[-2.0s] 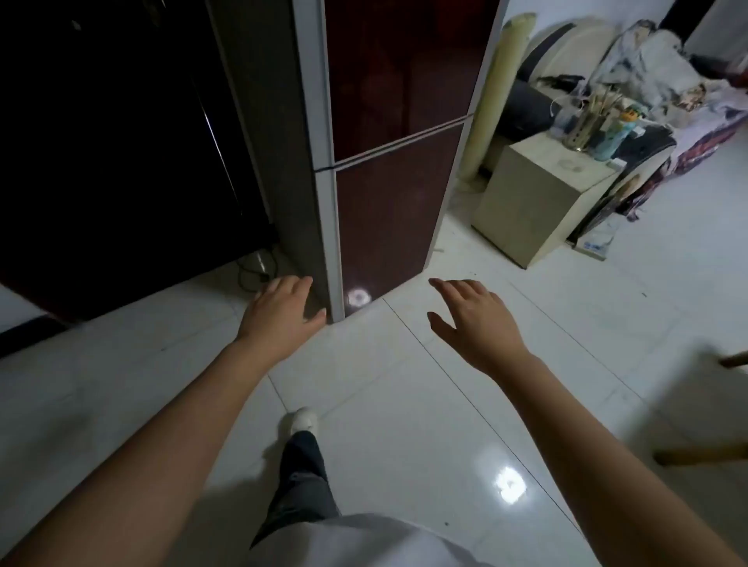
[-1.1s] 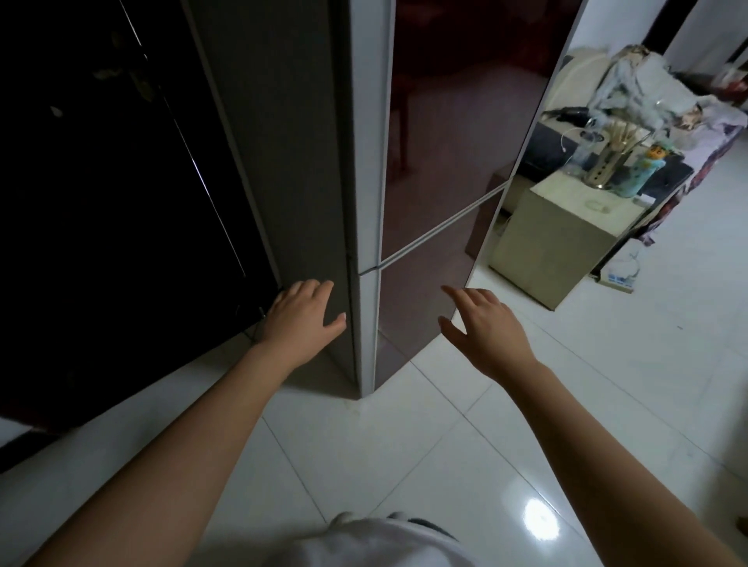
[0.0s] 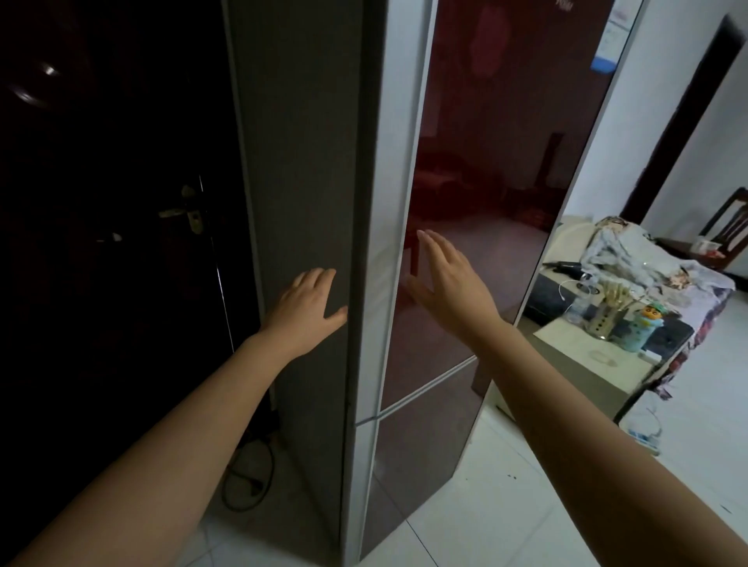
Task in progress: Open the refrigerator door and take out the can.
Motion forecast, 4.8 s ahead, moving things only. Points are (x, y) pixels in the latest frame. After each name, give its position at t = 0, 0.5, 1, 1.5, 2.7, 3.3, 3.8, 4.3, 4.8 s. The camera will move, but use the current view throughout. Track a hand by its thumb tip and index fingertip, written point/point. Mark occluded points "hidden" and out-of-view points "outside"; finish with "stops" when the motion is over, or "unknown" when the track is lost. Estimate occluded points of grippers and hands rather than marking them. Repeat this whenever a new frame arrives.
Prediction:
dark red upper refrigerator door: (491, 170) (491, 170) (482, 189) (485, 184) (567, 254) (652, 286) (696, 287) (712, 269) (702, 258)
left hand: (349, 304)/(333, 261) (340, 301)/(340, 249) (342, 301)/(343, 251) (346, 307)/(345, 258) (503, 423)/(509, 351) (612, 471)/(637, 387) (665, 455)/(692, 386) outside outside
right hand: (401, 271)/(419, 223) (358, 262)/(421, 206) (347, 255)/(420, 207) (351, 259)/(424, 209) (570, 366)/(619, 314) (698, 436)/outside outside outside outside

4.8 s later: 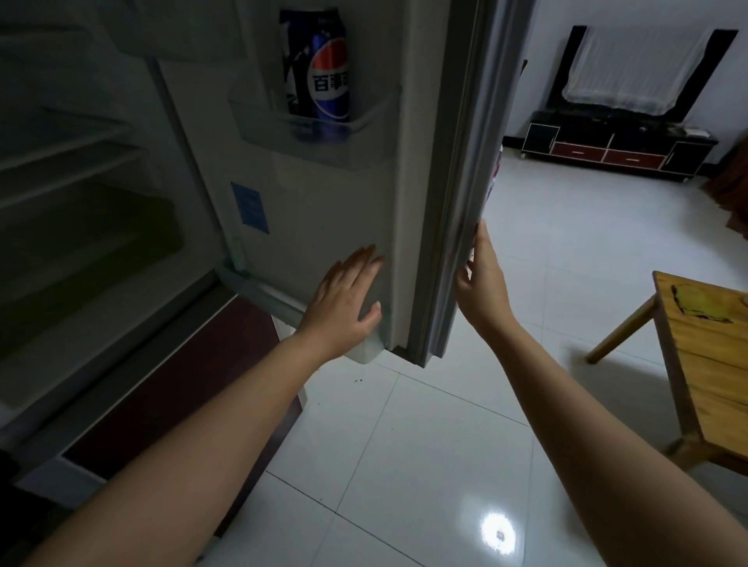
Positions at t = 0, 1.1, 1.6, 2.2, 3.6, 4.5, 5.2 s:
dark red upper refrigerator door: (339, 140) (344, 135) (327, 96) (327, 96) (327, 96) (327, 96) (325, 117)
blue Pepsi can: (317, 74) (317, 74) (317, 74) (317, 74) outside (295, 261) (308, 289)
left hand: (380, 299)/(380, 249) (364, 347)/(366, 312) (359, 301)/(353, 257) (312, 93)/(254, 33) outside (322, 257)/(267, 217) (332, 292)/(279, 250)
right hand: (460, 270)/(477, 217) (464, 257)/(488, 212) (444, 228)/(469, 175) (391, 139)/(418, 56) (382, 157)/(396, 75) (410, 240)/(428, 182) (452, 238)/(476, 206)

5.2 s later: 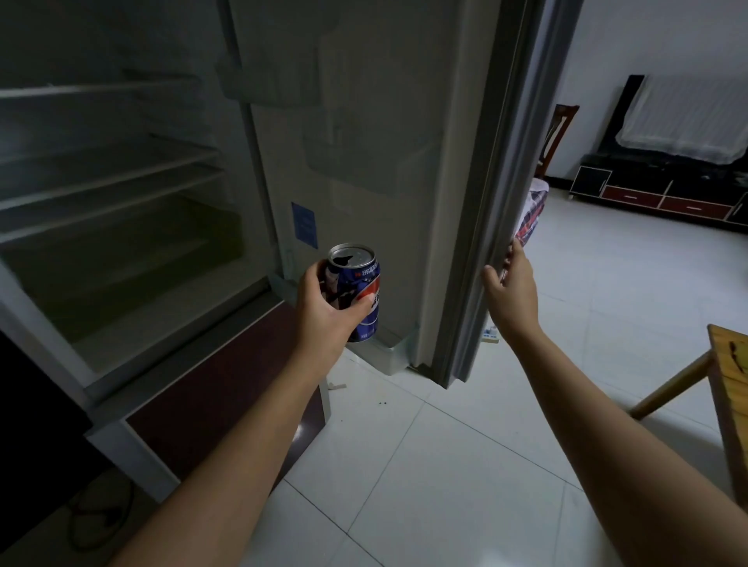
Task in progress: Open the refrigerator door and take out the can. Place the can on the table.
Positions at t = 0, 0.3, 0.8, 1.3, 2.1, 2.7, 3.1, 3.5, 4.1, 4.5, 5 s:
dark red upper refrigerator door: (380, 152) (380, 161) (357, 181) (310, 194) (163, 204) (160, 181) (168, 188) (175, 250) (175, 250) (175, 250) hidden
blue Pepsi can: (352, 292) (335, 302) (258, 324) (136, 350) outside outside outside outside (100, 443) (286, 503) outside
left hand: (372, 297)/(331, 257) (355, 304)/(313, 268) (279, 326)/(233, 292) (157, 353)/(108, 315) outside outside outside outside (104, 461)/(94, 404) (285, 544)/(285, 460) outside
right hand: (483, 262)/(508, 236) (484, 268)/(492, 247) (419, 304)/(425, 287) (284, 348)/(309, 307) (22, 365)/(47, 308) outside outside (32, 375)/(31, 345) (151, 490)/(142, 469) (332, 564)/(317, 532) outside

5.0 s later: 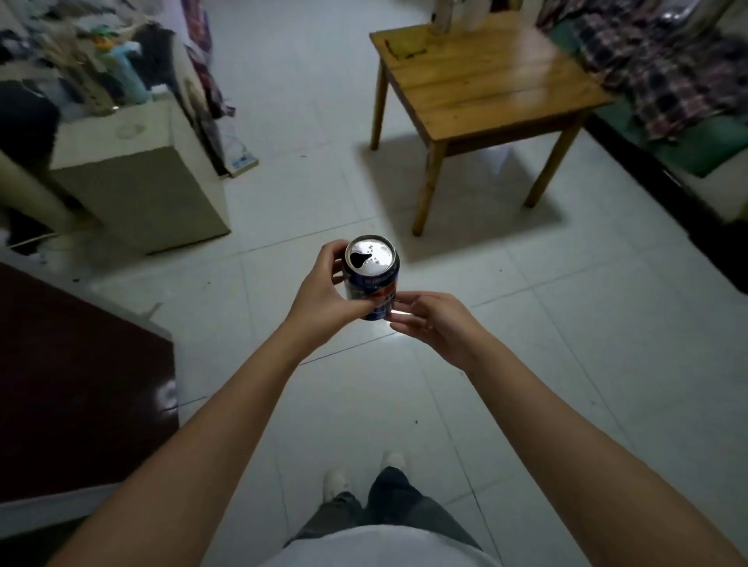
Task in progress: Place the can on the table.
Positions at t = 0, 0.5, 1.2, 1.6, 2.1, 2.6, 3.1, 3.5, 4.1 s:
blue Pepsi can: (370, 278) (535, 266) (583, 142) (618, 95) (666, 33) (625, 12) outside outside (516, 42)
left hand: (386, 303)/(361, 248) (549, 292)/(535, 240) (591, 155)/(584, 123) (623, 107)/(621, 76) (684, 35)/(656, 24) (634, 19)/(617, 1) outside outside (526, 46)/(509, 36)
right hand: (414, 314)/(390, 301) (550, 314)/(529, 301) (590, 186)/(578, 181) (624, 133)/(612, 130) (666, 71)/(651, 72) (632, 37)/(617, 43) (593, 6)/(582, 15) (560, 13)/(551, 18) (522, 53)/(517, 55)

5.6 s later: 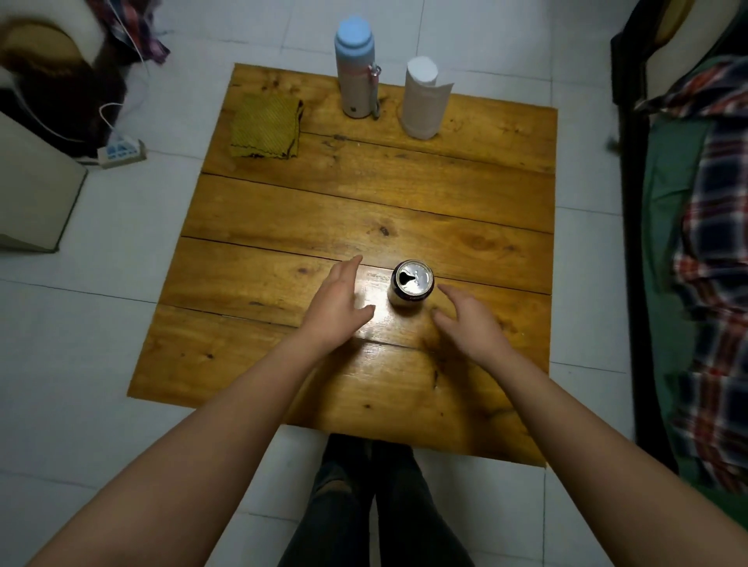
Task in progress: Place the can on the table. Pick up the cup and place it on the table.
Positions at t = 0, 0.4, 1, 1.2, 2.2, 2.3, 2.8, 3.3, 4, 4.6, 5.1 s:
left hand: (374, 304)/(360, 251) (276, 350)/(254, 288) outside outside outside outside outside outside outside outside outside
right hand: (432, 310)/(438, 281) (385, 324)/(373, 279) (122, 522)/(59, 490) outside outside outside outside outside outside outside outside

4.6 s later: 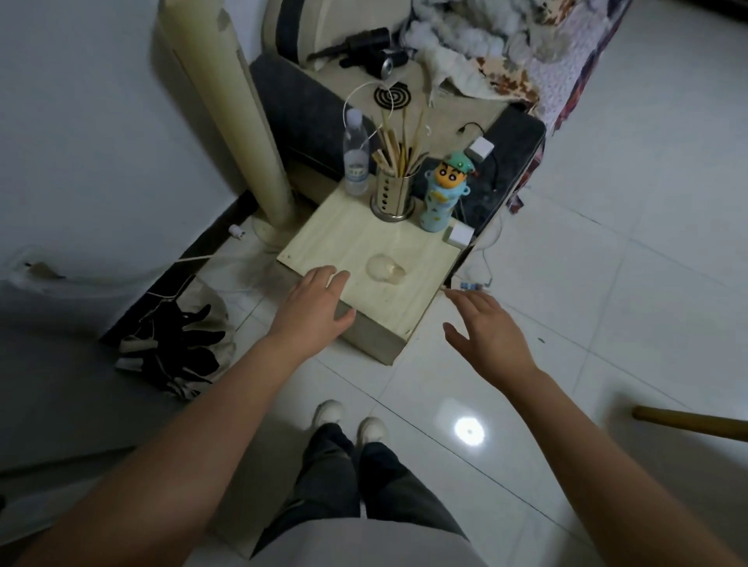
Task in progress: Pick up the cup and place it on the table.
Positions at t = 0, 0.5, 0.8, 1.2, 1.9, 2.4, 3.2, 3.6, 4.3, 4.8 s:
clear plastic cup: (387, 268) (387, 268) (387, 268) (399, 268) (407, 263) (429, 260) (515, 373) (569, 545) outside outside
left hand: (355, 304)/(346, 266) (366, 270)/(362, 243) (369, 282)/(367, 258) (369, 290)/(368, 265) (377, 285)/(378, 264) (395, 286)/(407, 265) (456, 364)/(486, 357) (500, 490)/(538, 518) outside outside
right hand: (445, 324)/(449, 290) (416, 289)/(431, 264) (401, 291)/(424, 263) (386, 280)/(416, 254) (393, 272)/(421, 247) (412, 274)/(449, 240) (483, 376)/(550, 366) (531, 530)/(615, 562) outside outside

